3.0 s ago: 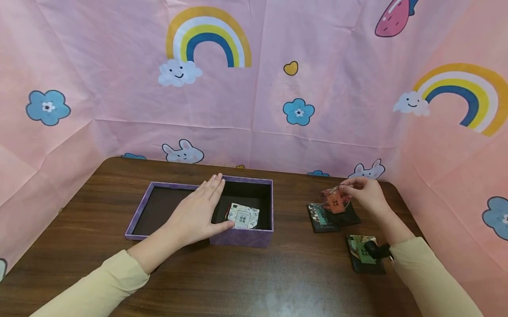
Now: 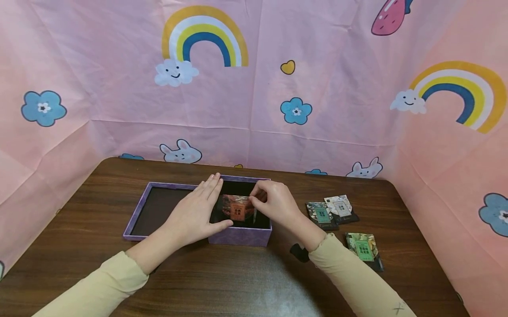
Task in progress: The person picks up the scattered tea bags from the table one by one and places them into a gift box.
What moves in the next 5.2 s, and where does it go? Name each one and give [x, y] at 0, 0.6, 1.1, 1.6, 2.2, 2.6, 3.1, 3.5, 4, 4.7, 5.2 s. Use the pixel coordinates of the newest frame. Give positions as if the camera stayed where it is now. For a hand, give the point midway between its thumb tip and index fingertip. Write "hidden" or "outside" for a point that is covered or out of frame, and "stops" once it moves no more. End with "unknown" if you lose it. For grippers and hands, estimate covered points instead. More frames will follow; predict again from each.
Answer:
teal tea bag: [320, 215] [320, 215] [320, 215] [320, 215] [320, 215] [320, 215] [319, 214] [320, 213] [318, 211] [312, 199] [300, 188]
right hand: [243, 198] [246, 195] [269, 186] [297, 186] [311, 194] [309, 202] [307, 207] [305, 208] [303, 205] [302, 185] [294, 172]

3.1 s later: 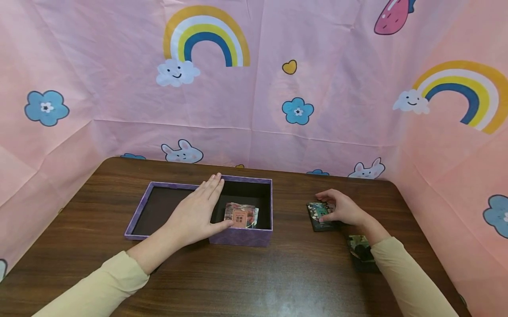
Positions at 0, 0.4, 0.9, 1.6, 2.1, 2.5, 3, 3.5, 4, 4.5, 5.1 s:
teal tea bag: [320, 216] [320, 215] [318, 212] [313, 200] [301, 188] [294, 171] [262, 177] [245, 197] [241, 211] [241, 215] [241, 215]
right hand: [309, 208] [306, 209] [304, 205] [304, 186] [295, 173] [284, 155] [253, 158] [234, 180] [229, 196] [230, 198] [239, 187]

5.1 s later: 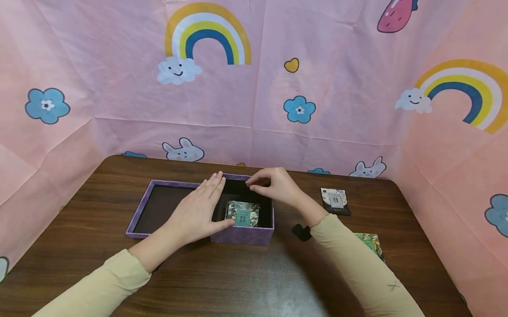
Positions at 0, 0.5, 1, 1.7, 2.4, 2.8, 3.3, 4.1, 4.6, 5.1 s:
white tea bag: [335, 201] [335, 201] [335, 201] [335, 201] [335, 201] [335, 201] [334, 200] [331, 195] [327, 189] [310, 176]
right hand: [241, 186] [270, 173] [300, 170] [324, 176] [333, 185] [332, 189] [326, 193] [326, 190] [323, 179] [307, 162]

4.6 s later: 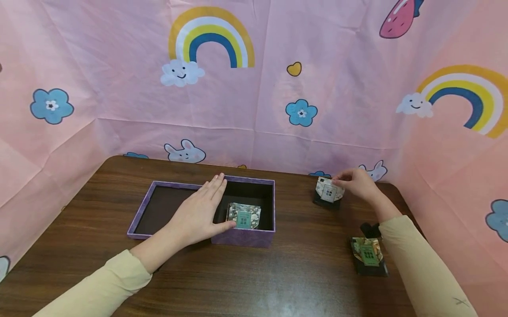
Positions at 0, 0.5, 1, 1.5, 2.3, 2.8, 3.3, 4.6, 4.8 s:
white tea bag: [329, 192] [312, 178] [282, 177] [254, 188] [242, 210] [243, 216] [250, 217] stops
right hand: [324, 182] [309, 165] [279, 162] [249, 173] [237, 198] [238, 202] [241, 199] [312, 203] [324, 207]

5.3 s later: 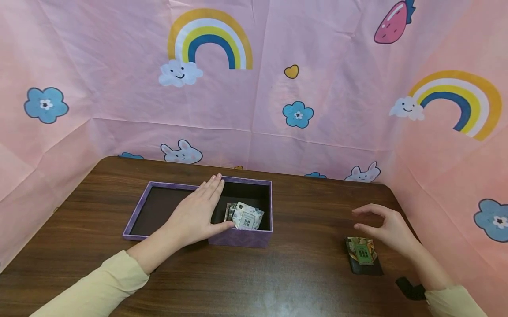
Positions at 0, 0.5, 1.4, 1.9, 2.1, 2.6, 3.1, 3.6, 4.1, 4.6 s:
green tea bag: [364, 254] [364, 254] [363, 254] [362, 253] [362, 250] [361, 247] [359, 238] [352, 226] [338, 198] [309, 184]
right hand: [344, 219] [351, 230] [352, 242] [350, 244] [349, 244] [347, 243] [349, 233] [347, 216] [334, 187] [307, 171]

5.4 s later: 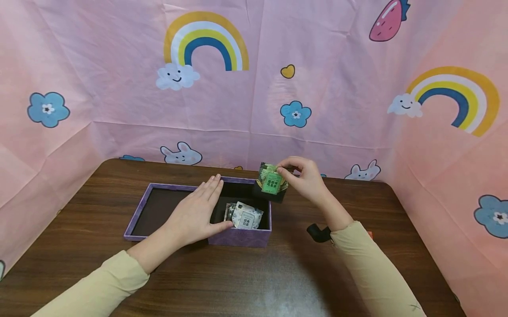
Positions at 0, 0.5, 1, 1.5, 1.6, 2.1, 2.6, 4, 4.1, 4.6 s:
green tea bag: [271, 182] [254, 188] [243, 203] [241, 211] [240, 212] [243, 216] stops
right hand: [268, 169] [252, 174] [241, 190] [238, 199] [238, 201] [238, 202] [239, 200] [306, 199] [312, 201] [336, 211]

